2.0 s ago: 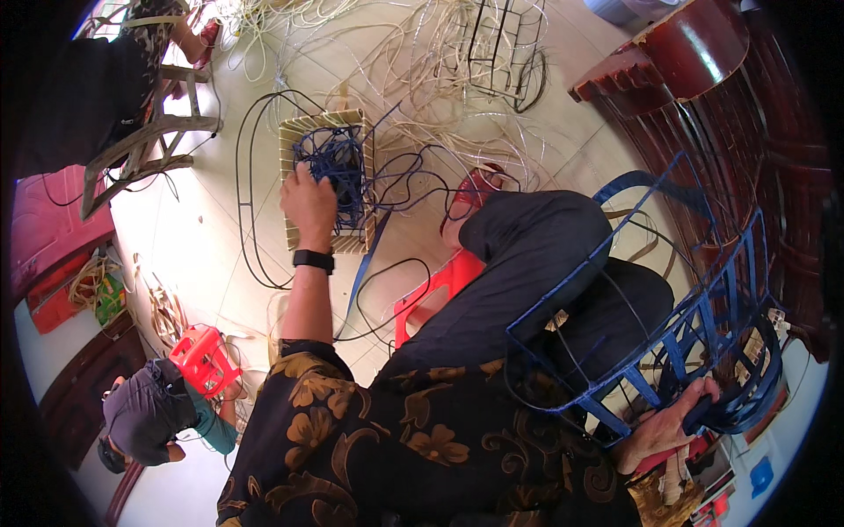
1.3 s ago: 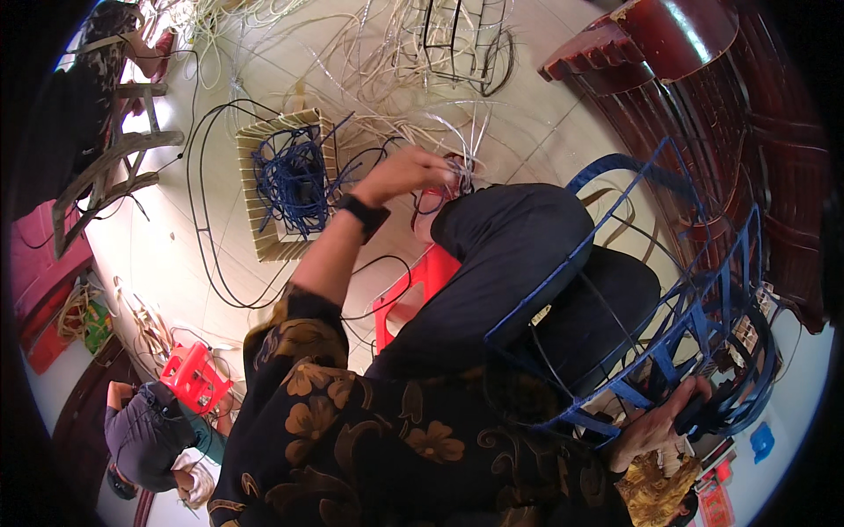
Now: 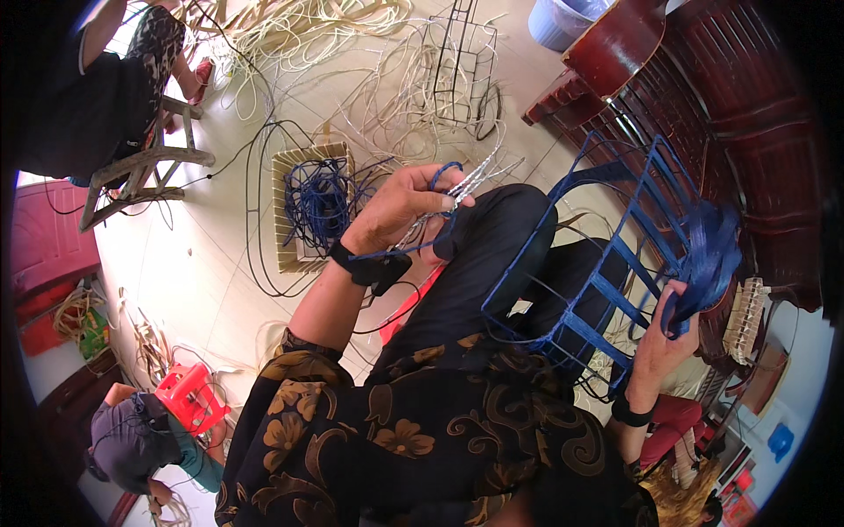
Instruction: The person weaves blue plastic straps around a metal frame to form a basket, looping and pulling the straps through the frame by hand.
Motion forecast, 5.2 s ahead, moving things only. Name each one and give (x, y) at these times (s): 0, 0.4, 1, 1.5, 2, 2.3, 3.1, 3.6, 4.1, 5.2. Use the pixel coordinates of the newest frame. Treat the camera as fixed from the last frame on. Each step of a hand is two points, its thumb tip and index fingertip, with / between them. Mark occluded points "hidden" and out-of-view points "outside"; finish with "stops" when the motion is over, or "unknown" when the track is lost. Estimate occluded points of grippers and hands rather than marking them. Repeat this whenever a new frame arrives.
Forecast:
bundle of flat blue straps: (705, 263) (667, 245) (606, 214) (589, 196) (619, 197) (621, 190) (626, 196) (643, 201) (648, 203) (632, 210)
looped silver cord: (475, 177) (504, 217) (503, 251) (501, 287) (499, 280) (488, 297) (436, 322) (440, 282) (455, 284) (452, 210)
short thin blue cord: (435, 211) (469, 206) hidden hidden (490, 275) (449, 274) (510, 297) (480, 276) (476, 291) (475, 241)
left hand: (451, 203)/(465, 186) (466, 242)/(481, 232) (513, 306)/(535, 285) (484, 277)/(495, 233) (485, 299)/(498, 287) (434, 291)/(450, 293) (508, 279)/(513, 284) (323, 255)/(356, 270) (378, 391)/(379, 284) (379, 203)/(395, 179)
right hand: (669, 293)/(675, 284) (627, 308)/(645, 286) (549, 311)/(539, 287) (539, 308)/(553, 277) (552, 298)/(569, 264) (550, 295)/(576, 265) (554, 290)/(563, 282) (560, 284)/(575, 277) (561, 288)/(572, 282) (552, 300)/(565, 280)

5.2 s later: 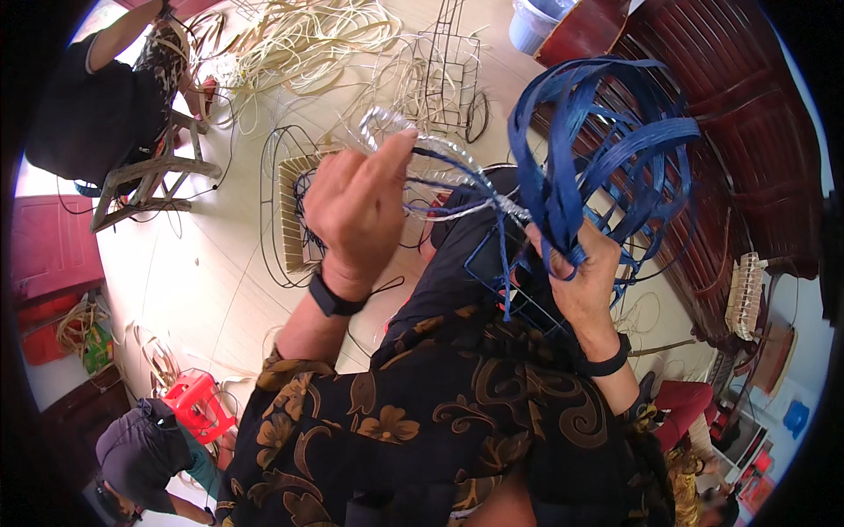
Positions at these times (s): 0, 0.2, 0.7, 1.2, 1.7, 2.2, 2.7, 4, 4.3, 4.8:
bundle of flat blue straps: (593, 158) (614, 157) (673, 180) (667, 179) (661, 182) (651, 187) (662, 199) (657, 184) (663, 204) (681, 224)
looped silver cord: (442, 165) (485, 122) (659, 149) (649, 142) (609, 186) (604, 200) (637, 222) (528, 188) (449, 224) (347, 119)
short thin blue cord: (462, 184) (491, 198) (382, 146) (204, 212) hidden hidden hidden hidden hidden hidden
tangle of thin blue cord: (306, 204) (306, 204) (306, 204) (306, 204) (323, 200) (307, 209) (316, 214) (318, 228) stops
left hand: (385, 160)/(397, 137) (458, 230)/(485, 220) (310, 174)/(318, 153) (288, 186)/(265, 170) (365, 235)/(361, 200) (291, 238)/(279, 239) (343, 243)/(338, 227) (451, 239)/(453, 205) (530, 202)/(534, 186) (324, 115)/(338, 108)
right hand: (536, 244)/(546, 225) (552, 222)/(554, 213) (638, 216)/(614, 221) (636, 223)/(613, 227) (648, 234)/(622, 240) (647, 238)/(628, 239) (670, 248)/(657, 240) (582, 250)/(592, 226) (591, 254)/(593, 237) (605, 269)/(595, 265)

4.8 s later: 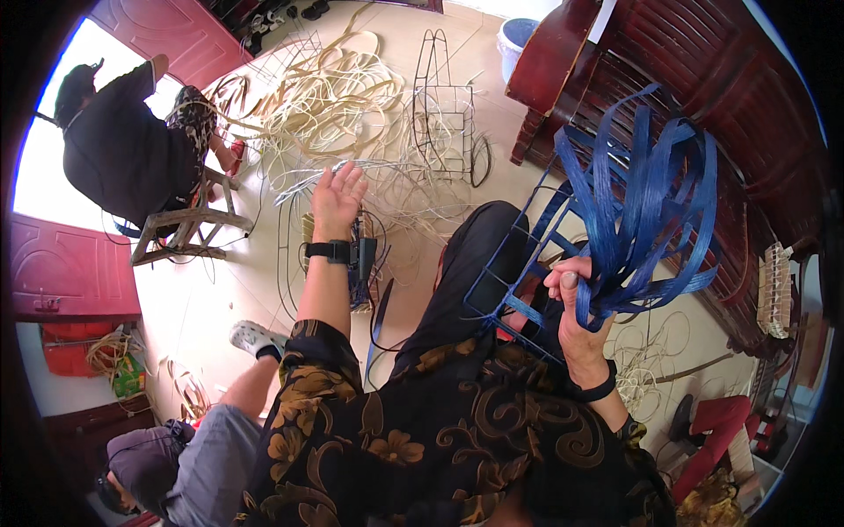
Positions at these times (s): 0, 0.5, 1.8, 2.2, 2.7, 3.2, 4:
bundle of flat blue straps: (640, 211) (631, 210) (730, 343) (713, 306) (707, 285) (687, 271) (689, 256)
metal basket frame with blue straps: (543, 257) (546, 259) (658, 304) stops
looped silver cord: (350, 174) (390, 190) hidden hidden hidden hidden hidden
left hand: (330, 171)/(342, 165) (517, 306)/(514, 254) (557, 238)/(572, 222) (666, 259)/(703, 221) (682, 310)/(682, 293) (697, 268)/(694, 274) (693, 223)/(695, 221)
right hand: (564, 272)/(557, 271) (571, 270)/(563, 266) (752, 367)/(744, 357) (701, 351)/(687, 334) (669, 310)/(679, 283) (697, 297)/(697, 283) (736, 329)/(749, 316)

